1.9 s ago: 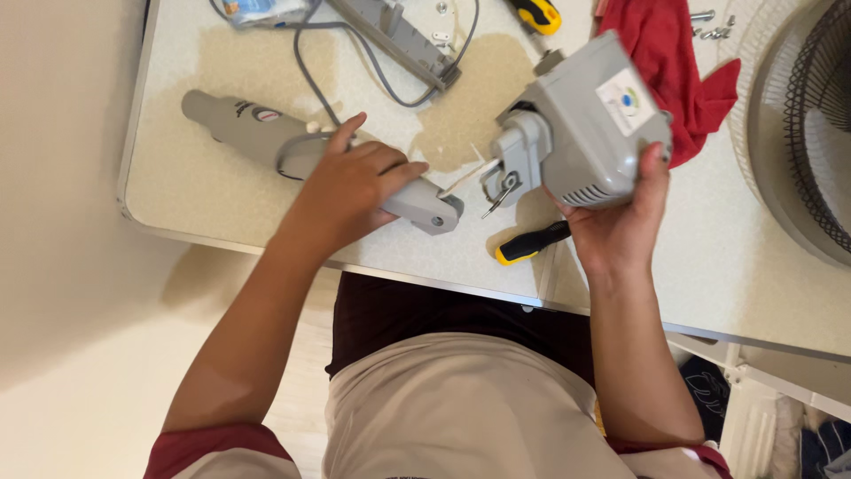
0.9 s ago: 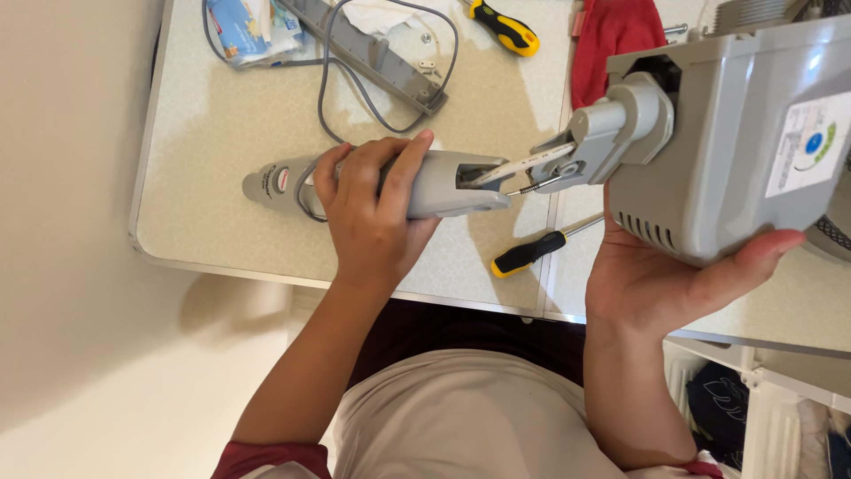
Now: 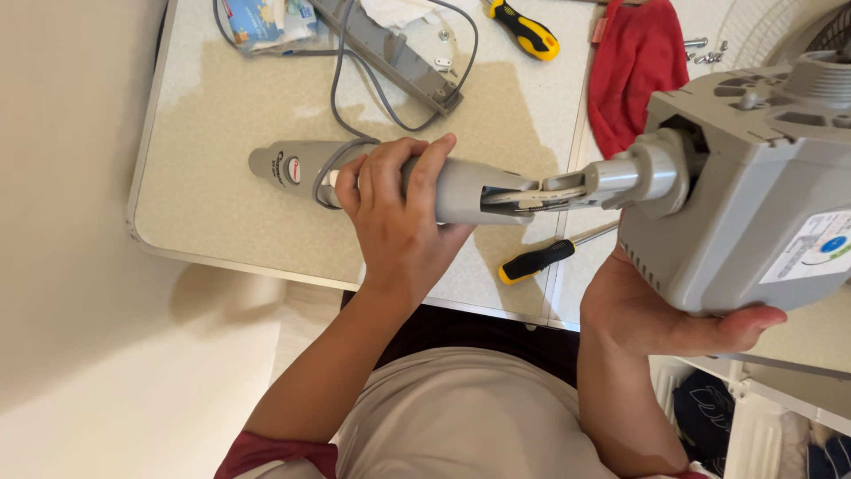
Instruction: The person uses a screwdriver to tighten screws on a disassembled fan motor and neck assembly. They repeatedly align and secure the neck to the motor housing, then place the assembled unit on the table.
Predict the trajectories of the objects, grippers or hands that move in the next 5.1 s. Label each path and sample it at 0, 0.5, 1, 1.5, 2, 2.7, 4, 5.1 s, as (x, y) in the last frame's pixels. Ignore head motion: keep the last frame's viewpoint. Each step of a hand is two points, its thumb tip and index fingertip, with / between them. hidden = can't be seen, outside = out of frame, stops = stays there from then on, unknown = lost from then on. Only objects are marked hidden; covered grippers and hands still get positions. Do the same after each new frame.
gray fan neck with white buttons: (388, 181) (392, 188) (398, 200) (399, 201) (392, 193) (374, 183) (357, 179) (376, 197)
gray fan motor housing: (742, 202) (742, 216) (735, 241) (729, 244) (718, 265) (703, 273) (710, 278) (681, 239)
left hand: (481, 195)/(448, 137) (475, 217)/(454, 144) (483, 211)/(457, 157) (476, 211)/(456, 163) (465, 203)/(453, 167) (468, 196)/(455, 159) (454, 185)/(465, 163) (472, 202)/(463, 164)
right hand: (767, 316)/(775, 190) (799, 339)/(797, 233) (674, 279)/(722, 339) (714, 324)/(754, 241) (768, 396)/(723, 274) (759, 376)/(713, 260) (750, 359)/(719, 250) (692, 311)/(670, 235)

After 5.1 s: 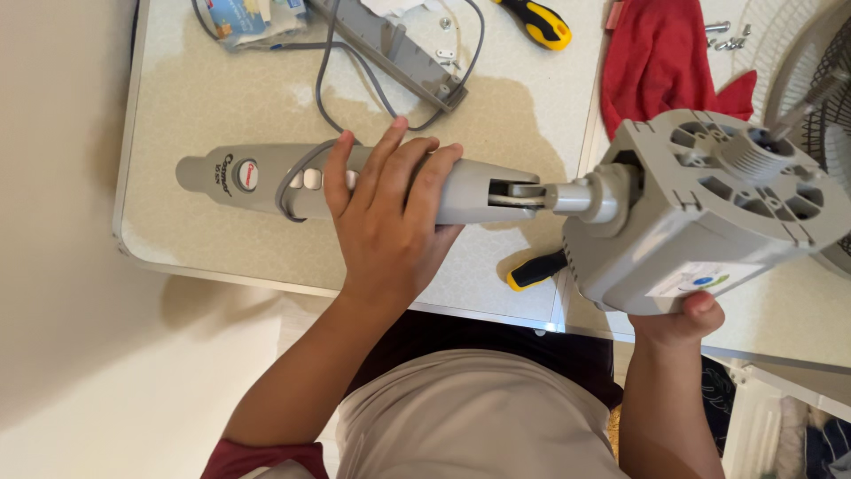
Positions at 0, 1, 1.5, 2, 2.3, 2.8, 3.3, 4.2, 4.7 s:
gray fan neck with white buttons: (359, 184) (377, 190) (373, 191) (366, 188) (373, 191) (383, 189) (402, 185) (409, 168) (407, 169)
gray fan motor housing: (691, 220) (698, 226) (695, 226) (689, 220) (711, 260) (715, 284) (713, 314) (697, 317) (705, 282)
left hand: (464, 185)/(453, 146) (473, 211)/(474, 161) (469, 197)/(469, 156) (463, 201)/(461, 150) (455, 198)/(461, 167) (474, 197)/(462, 170) (501, 200)/(471, 173) (500, 195)/(468, 156) (482, 184)/(486, 140)
right hand: (700, 297)/(679, 215) (701, 316)/(695, 235) (702, 313)/(697, 236) (699, 302)/(683, 235) (719, 336)/(705, 267) (718, 352)/(709, 283) (710, 351)/(702, 281) (717, 380)/(710, 307) (714, 379)/(706, 305)

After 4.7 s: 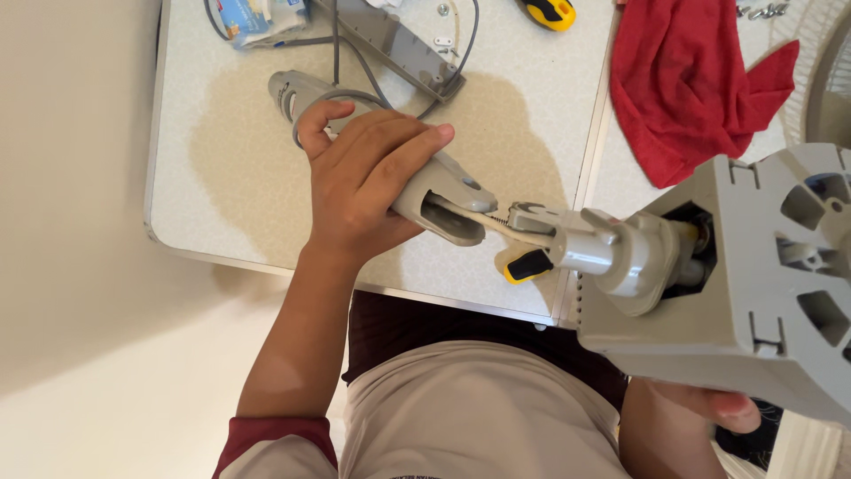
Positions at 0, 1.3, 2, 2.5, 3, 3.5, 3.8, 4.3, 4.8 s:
gray fan neck with white buttons: (375, 157) (371, 167) (342, 187) (347, 186) (359, 188) (351, 197) (355, 200) (350, 217) (359, 220)
gray fan motor housing: (731, 279) (720, 282) (738, 321) (746, 319) (756, 311) (766, 314) (773, 327) (768, 311) (755, 295)
left hand: (460, 172)/(449, 125) (457, 177)/(461, 142) (459, 193)/(467, 186) (465, 204)/(478, 184) (462, 191)/(493, 157) (475, 234)/(495, 199) (475, 239)/(489, 217) (488, 261)/(500, 227) (482, 253)/(468, 257)
right hand: (735, 388)/(732, 305) (743, 380)/(740, 290) (742, 362)/(735, 267) (725, 352)/(712, 260) (715, 337)/(695, 245) (741, 354)/(726, 254) (751, 364)/(739, 260) (753, 345)/(738, 239) (737, 334)/(709, 228)

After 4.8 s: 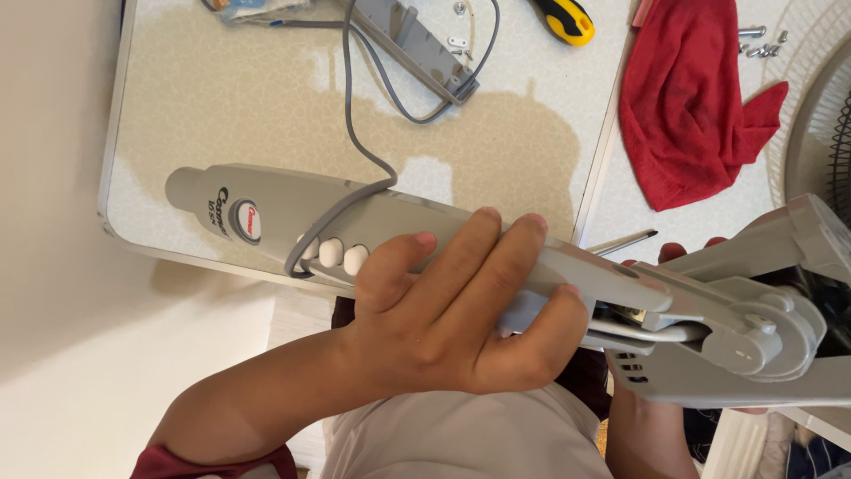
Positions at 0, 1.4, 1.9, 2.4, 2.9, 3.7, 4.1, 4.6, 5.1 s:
gray fan neck with white buttons: (406, 243) (427, 231) (429, 227) stops
gray fan motor housing: (751, 317) (757, 267) (761, 276) (759, 274) (756, 272) (749, 266) (744, 262) stops
left hand: (550, 290)/(546, 300) (537, 298)/(583, 206) (556, 281)/(603, 278) (556, 281)/(627, 282) (554, 275)/(634, 277) (559, 302)/(608, 261) (559, 310)/(620, 275) (555, 295)/(630, 276) (563, 297)/(633, 264)
right hand: (735, 353)/(709, 249) (779, 351)/(718, 240) (735, 289)/(715, 222) (728, 288)/(715, 225) (731, 279)/(715, 226) (719, 273)/(695, 220) (716, 274)/(690, 220) (710, 271)/(678, 216) (705, 269)/(678, 219)

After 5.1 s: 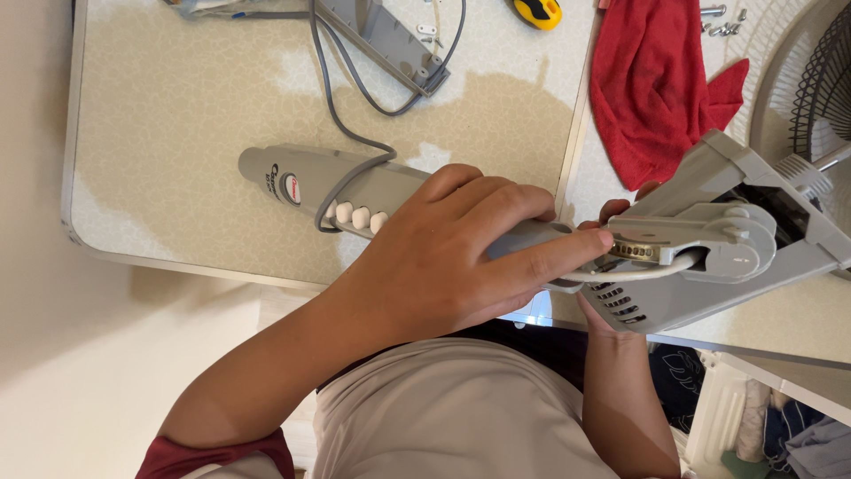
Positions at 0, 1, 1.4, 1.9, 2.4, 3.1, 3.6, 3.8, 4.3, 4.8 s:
gray fan neck with white buttons: (410, 209) (398, 192) (365, 127) (339, 116) (317, 108) stops
gray fan motor housing: (709, 238) (698, 224) (692, 161) (658, 140) (638, 144) stops
left hand: (547, 278)/(612, 238) (543, 270)/(586, 190) (510, 173)/(535, 100) (488, 139)/(501, 88) (477, 163)/(486, 107) (473, 179)/(478, 166) (471, 176)/(462, 187) (468, 177)/(457, 192) (481, 182)/(478, 181) (498, 118)/(497, 108)
right hand: (679, 248)/(652, 201) (731, 300)/(686, 206) (712, 229)/(677, 156) (684, 191)/(644, 133) (655, 196)/(623, 151) (648, 197)/(619, 148) (642, 197)/(617, 149) (642, 198)/(618, 150) stops

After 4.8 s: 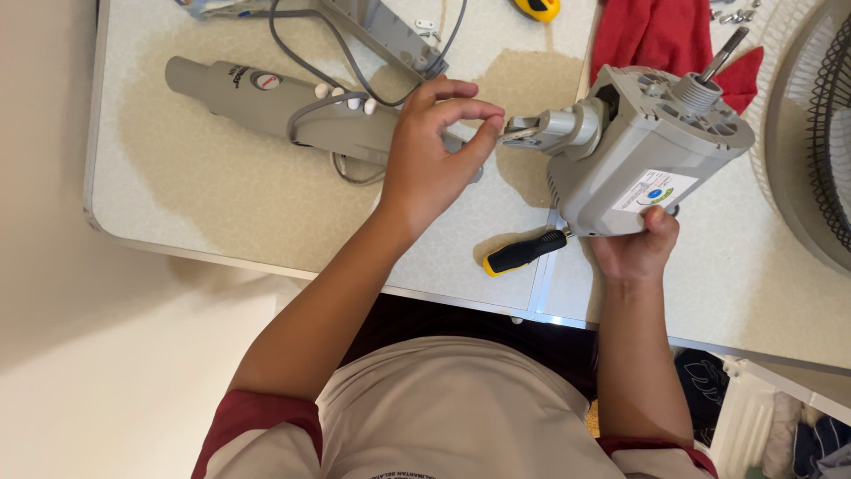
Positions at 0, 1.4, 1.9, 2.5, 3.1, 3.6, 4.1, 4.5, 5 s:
gray fan neck with white buttons: (330, 114) (330, 114) (320, 118) (341, 150) (345, 145) (347, 151) (332, 159) stops
gray fan motor housing: (644, 153) (644, 151) (637, 153) (654, 119) (646, 104) (638, 106) (642, 112) stops
black and yellow screwdriver: (533, 249) (533, 249) (533, 249) (533, 249) (533, 249) (533, 249) (533, 249) (538, 242) (719, 194)
left hand: (498, 126)/(498, 116) (489, 117)/(490, 100) (431, 189)/(443, 124) (454, 188)/(465, 140) (459, 186)/(476, 133) (465, 183)/(476, 131) (465, 189)/(467, 135) (457, 185)/(462, 135) (452, 188)/(459, 144)
right hand: (656, 211)/(633, 156) (658, 206)/(631, 162) (654, 203)/(623, 160) (695, 140)/(657, 114) (689, 108)/(648, 109) (665, 131)/(638, 145) (659, 179)/(679, 184) (522, 274)/(501, 230) (701, 213)/(824, 176)

